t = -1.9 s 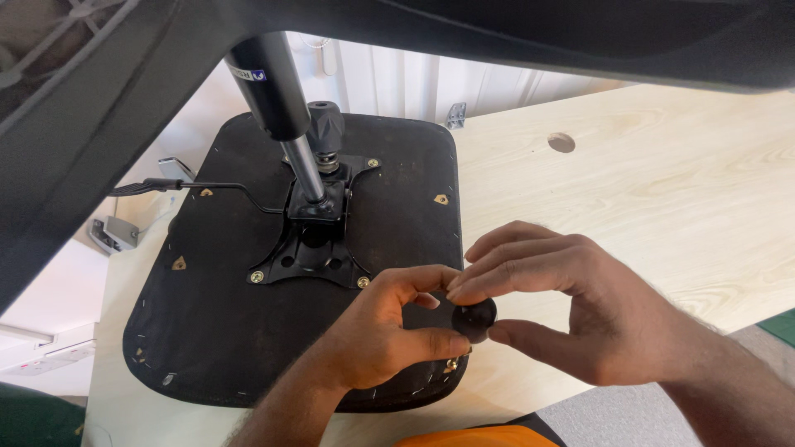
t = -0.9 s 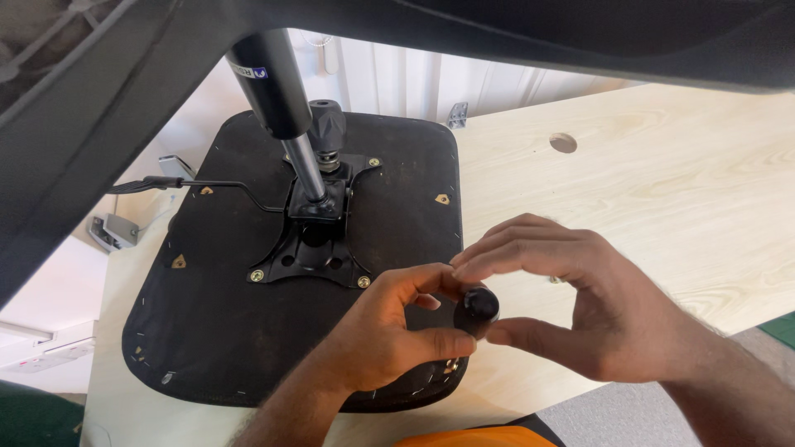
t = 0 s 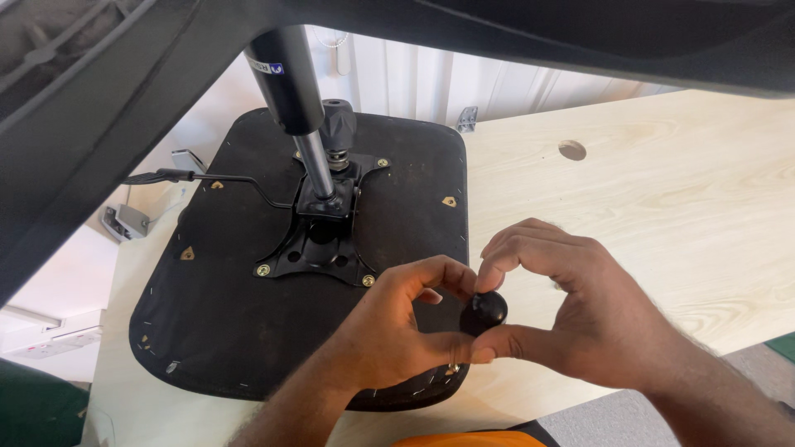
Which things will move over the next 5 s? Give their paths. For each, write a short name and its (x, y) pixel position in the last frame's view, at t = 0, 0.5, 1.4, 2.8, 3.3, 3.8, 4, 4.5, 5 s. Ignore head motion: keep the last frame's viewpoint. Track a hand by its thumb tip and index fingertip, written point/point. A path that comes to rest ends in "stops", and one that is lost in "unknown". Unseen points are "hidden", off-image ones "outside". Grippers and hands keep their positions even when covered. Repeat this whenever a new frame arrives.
brass screw: (452, 370) (451, 368) (448, 368) hidden hidden hidden (425, 374) (440, 371) (446, 376)
left hand: (491, 359)/(483, 302) (482, 350)/(492, 303) (476, 352)/(477, 302) (477, 366)/(477, 278) (481, 374)/(477, 282) (478, 369)/(475, 308) (475, 362)/(482, 305) (467, 349)/(474, 280) (473, 350)/(488, 293)
right hand: (476, 363)/(478, 302) (488, 349)/(460, 297) (492, 359)/(456, 280) (487, 351)/(446, 297) (490, 350)/(471, 300) (496, 354)/(468, 285) (490, 352)/(450, 303) (482, 360)/(472, 310) (477, 351)/(501, 312)

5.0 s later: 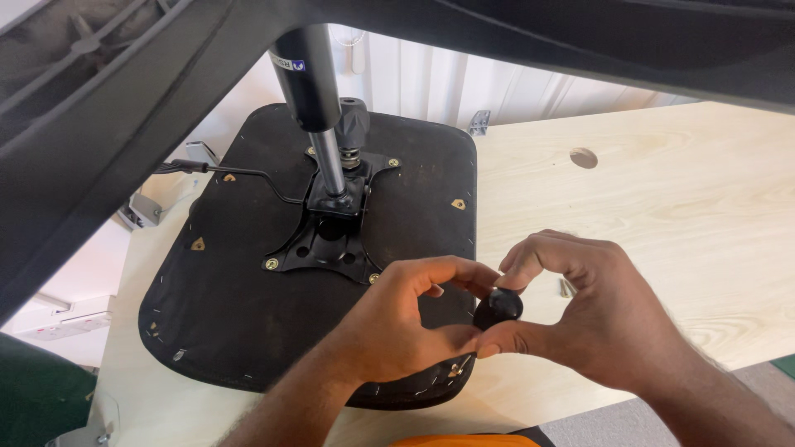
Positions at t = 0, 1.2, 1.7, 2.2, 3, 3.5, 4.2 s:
black-handled screwdriver: (497, 310) (498, 321) (496, 321) (498, 316) (411, 359) (384, 367) (307, 388)
brass screw: hidden hidden hidden hidden (571, 292) (559, 297) (460, 282)
left hand: (482, 346)/(498, 291) (488, 348)/(490, 313) (488, 358)/(493, 316) (506, 369)/(502, 332) (446, 365)/(413, 381) (415, 365)/(399, 402) (360, 376)/(341, 422)
right hand: (486, 348)/(510, 310) (508, 344)/(489, 308) (501, 347)/(489, 307) (534, 334)/(529, 289) (555, 308)/(573, 291) (569, 303)/(568, 300) (464, 287)/(455, 296)

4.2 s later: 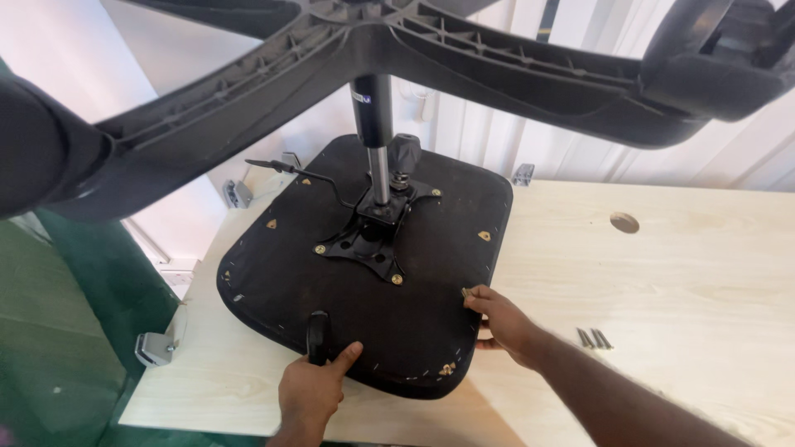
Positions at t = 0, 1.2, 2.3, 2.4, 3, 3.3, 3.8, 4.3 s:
black-handled screwdriver: (318, 344) (295, 351) (267, 350) (266, 351) (253, 360) (248, 343) (234, 340) (240, 312)
black office chair seat with wheeled base: (381, 202) (371, 208) (361, 207) (359, 205) (360, 228) (361, 229) (361, 251) (355, 262)
brass screw: (466, 293) (473, 260) (496, 245) (498, 243) (482, 259) (475, 275) (464, 314) (462, 324)
left hand: (362, 348)/(337, 381) (332, 368)/(273, 362) (297, 367)/(253, 344) (296, 369)/(254, 348) (277, 381)/(243, 349) (261, 368)/(227, 343) (250, 362)/(228, 332) (238, 264)/(265, 273)
right hand: (468, 297)/(460, 306) (474, 264)/(464, 270) (497, 252)/(495, 254) (501, 249)/(496, 252) (485, 268)/(484, 272) (476, 281)/(476, 287) (469, 319)/(471, 321) (462, 330)/(466, 331)

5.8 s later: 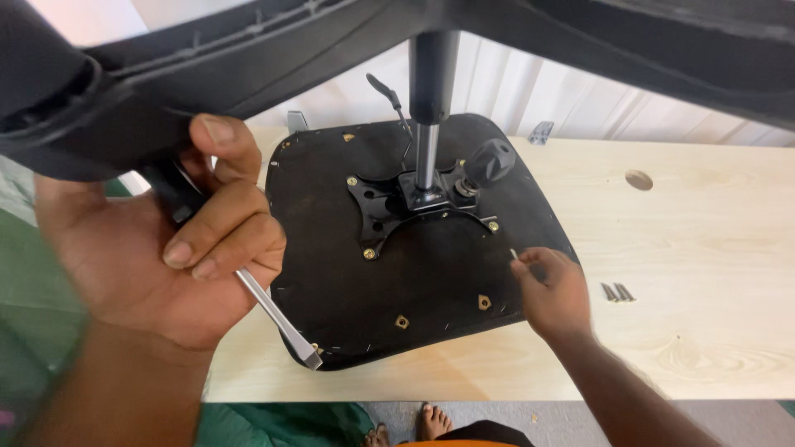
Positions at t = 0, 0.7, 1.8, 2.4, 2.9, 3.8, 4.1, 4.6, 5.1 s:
black-handled screwdriver: (211, 238) (258, 224) (302, 214) (312, 215) (382, 227) (388, 238) (388, 239) (389, 242) (410, 246)
black office chair seat with wheeled base: (425, 189) (433, 155) stops
brass screw: (514, 255) (416, 250) (385, 301) (389, 310) (389, 310) (389, 312) (392, 313) (395, 310) (398, 311)
left hand: (79, 123)/(187, 167) (251, 226)/(267, 200) (323, 232)/(323, 196) (346, 244)/(336, 205) (409, 273)/(405, 229) (401, 272)/(408, 235) (403, 273)/(410, 236) (406, 278)/(414, 253) (414, 286)/(430, 269)
right hand: (515, 266)/(522, 263) (421, 263)/(426, 259) (394, 310)/(395, 304) (416, 320)/(411, 288) (380, 251)/(377, 167) (388, 254)/(380, 178) (387, 258)/(377, 181) (384, 278)/(376, 192) (420, 261)/(387, 206)

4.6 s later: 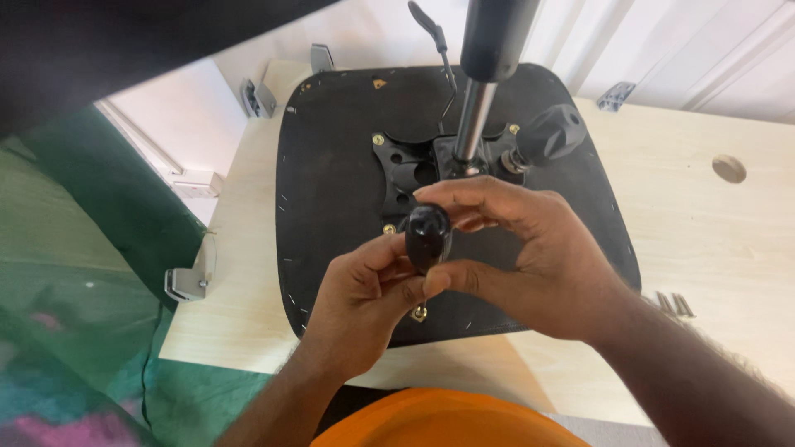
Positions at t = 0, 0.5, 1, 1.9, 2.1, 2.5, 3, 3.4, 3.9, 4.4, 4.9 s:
black-handled screwdriver: (426, 248) (450, 252) (458, 249) (446, 250) (450, 251) (451, 255) (442, 258) (450, 255) stops
left hand: (439, 283)/(445, 256) (448, 290)/(461, 271) (460, 304)/(444, 229) (437, 284)/(448, 231) (444, 298)/(442, 216) (449, 297)/(447, 244) (430, 276)/(449, 241) (439, 309)/(451, 220) (447, 290)/(451, 239) (440, 275)/(461, 232) (456, 310)/(450, 225)
right hand: (430, 289)/(417, 198) (471, 272)/(439, 216) (458, 283)/(459, 205) (464, 267)/(445, 203) (456, 279)/(451, 211) (445, 298)/(463, 222) (454, 275)/(432, 212) (446, 288)/(445, 217) (450, 303)/(444, 209) (467, 267)/(438, 207) (453, 291)/(452, 219)

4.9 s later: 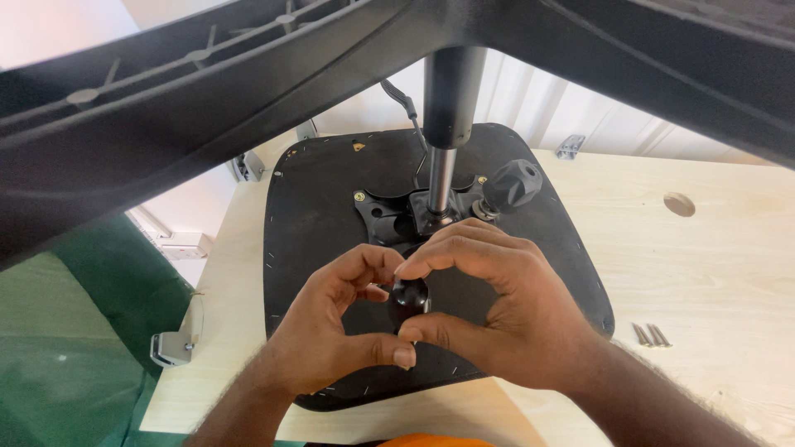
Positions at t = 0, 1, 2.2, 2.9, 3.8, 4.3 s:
left hand: (415, 358)/(411, 276) (374, 322)/(406, 265) (392, 328)/(419, 284) (409, 340)/(412, 290) (401, 356)/(412, 279) (403, 354)/(404, 298)
right hand: (406, 340)/(403, 274) (403, 326)/(385, 275) (408, 327)/(387, 277) (400, 361)/(391, 262) (397, 349)/(383, 282) (394, 364)/(373, 282)

